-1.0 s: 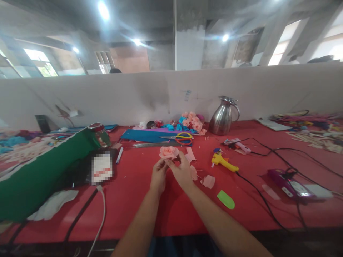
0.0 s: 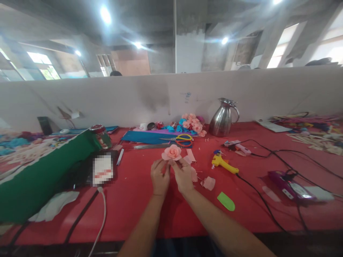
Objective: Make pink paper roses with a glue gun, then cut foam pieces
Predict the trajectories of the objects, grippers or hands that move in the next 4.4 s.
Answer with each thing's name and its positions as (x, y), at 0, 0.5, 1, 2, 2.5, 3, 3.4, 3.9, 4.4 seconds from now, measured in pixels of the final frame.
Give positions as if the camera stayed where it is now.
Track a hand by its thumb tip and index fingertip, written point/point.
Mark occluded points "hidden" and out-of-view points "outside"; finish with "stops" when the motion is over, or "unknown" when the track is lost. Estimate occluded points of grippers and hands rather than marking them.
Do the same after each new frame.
pink paper rose: (172, 153) (171, 155) (169, 156) (167, 159) (167, 158) (166, 153) (168, 154) (165, 156) (165, 158)
right hand: (171, 161)/(169, 158) (170, 162)/(168, 164) (171, 162)/(166, 160) (181, 153)/(177, 159) (184, 151)/(178, 151) (171, 160)/(172, 161) (170, 161)/(172, 162) (171, 163)/(171, 162) (171, 165)/(171, 166)

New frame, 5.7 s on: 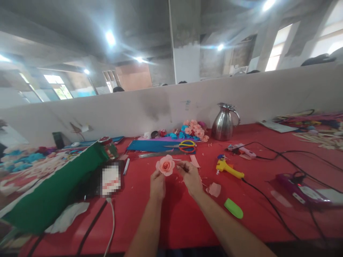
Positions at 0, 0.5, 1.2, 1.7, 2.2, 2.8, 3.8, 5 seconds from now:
pink paper rose: (166, 166) (166, 168) (166, 165) (168, 161) (170, 162) (172, 165) (171, 161) (177, 163)
yellow glue gun: (228, 168) (228, 168) (228, 168) (228, 168) (228, 168) (228, 168) (228, 168) (208, 174)
left hand: (169, 170)/(167, 165) (170, 170)/(168, 167) (172, 170)/(171, 168) (176, 172)/(175, 172) (178, 172)/(178, 170) (176, 176)/(174, 172) (174, 172)/(172, 172) (180, 171)/(179, 174)
right hand: (177, 166)/(177, 166) (182, 162)/(180, 166) (178, 166)/(176, 166) (173, 170)/(176, 167) (176, 165)/(177, 168) (174, 172)/(174, 168) (192, 172)/(189, 171) (202, 183)/(204, 183)

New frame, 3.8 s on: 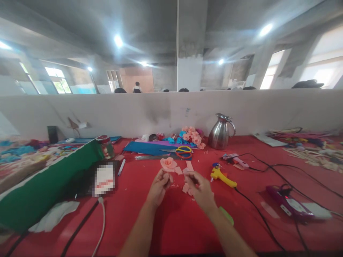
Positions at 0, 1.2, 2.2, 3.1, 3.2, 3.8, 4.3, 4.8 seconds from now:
yellow glue gun: (222, 176) (204, 180) (188, 182) (188, 184) (188, 184) (188, 182) (188, 181) (202, 182)
left hand: (170, 175)/(169, 176) (176, 175)/(175, 179) (176, 176)/(175, 180) (175, 177)/(175, 180) (175, 177)/(175, 180) (175, 177)/(174, 180) stops
right hand: (189, 177)/(186, 176) (198, 188)/(199, 189) (186, 189)/(190, 192) unknown

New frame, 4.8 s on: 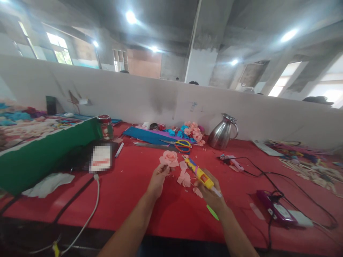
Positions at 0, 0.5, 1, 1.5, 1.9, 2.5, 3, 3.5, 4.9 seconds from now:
pink paper rose: (169, 159) (173, 165) (186, 179) (184, 179) (178, 170) (170, 155) (169, 156) (169, 155) (174, 156)
yellow glue gun: (201, 175) (209, 174) (215, 175) (228, 177) (228, 177) (228, 177) (211, 176) (210, 176) (206, 170)
left hand: (172, 167)/(171, 167) (176, 171)/(177, 165) (185, 181)/(185, 180) (184, 183)/(186, 176) (179, 176)/(179, 171) (174, 167)/(172, 169) (172, 167)/(171, 167) stops
right hand: (199, 180)/(198, 176) (212, 180)/(210, 173) (197, 153)/(185, 160) (214, 147)/(203, 150) (196, 171)/(191, 175) (187, 178)/(184, 181) (214, 181)/(213, 176) (215, 184)/(213, 174) (195, 176)/(190, 184)

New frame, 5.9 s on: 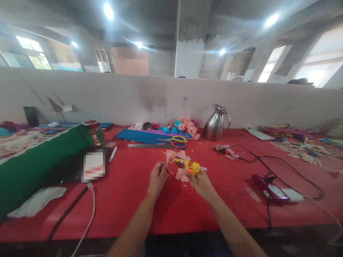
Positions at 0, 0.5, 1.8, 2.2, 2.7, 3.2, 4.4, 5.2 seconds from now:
pink paper rose: (171, 156) (171, 156) (170, 156) (170, 156) (170, 156) (170, 156) (162, 160) (163, 153)
yellow glue gun: (189, 166) (188, 167) (188, 168) (188, 166) (189, 166) (186, 168) (193, 180) (199, 175)
right hand: (185, 171)/(188, 178) (184, 172)/(183, 175) (184, 172)/(185, 176) (185, 171)/(186, 175) (185, 170)/(186, 174) (182, 173)/(181, 174) (191, 186)/(187, 185) (196, 180)/(193, 187)

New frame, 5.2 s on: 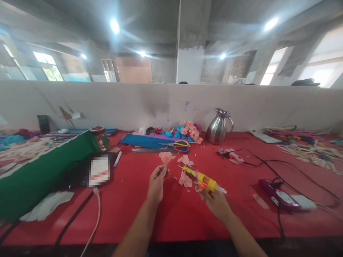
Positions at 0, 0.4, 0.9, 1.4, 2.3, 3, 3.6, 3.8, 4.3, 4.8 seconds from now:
pink paper rose: (167, 158) (167, 166) (169, 166) (170, 168) (171, 173) (181, 183) (181, 184) (180, 179) (168, 166) (169, 158)
yellow glue gun: (203, 180) (204, 177) (212, 170) (220, 172) stops
left hand: (168, 169)/(166, 169) (169, 171)/(168, 165) (170, 172)/(169, 166) (170, 172)/(169, 169) (175, 175)/(174, 172) (180, 180)/(181, 182) (183, 184)/(183, 182) (182, 182)/(182, 178) (174, 174)/(172, 175) (173, 171)/(170, 172)
right hand: (199, 185)/(197, 192) (200, 180)/(199, 184) (211, 174)/(208, 167) (177, 173)/(176, 183) (189, 172)/(189, 179) (184, 168)/(185, 174) (187, 172)/(184, 177) (188, 171)/(184, 175) (187, 174)/(184, 174) (181, 169)/(180, 165)

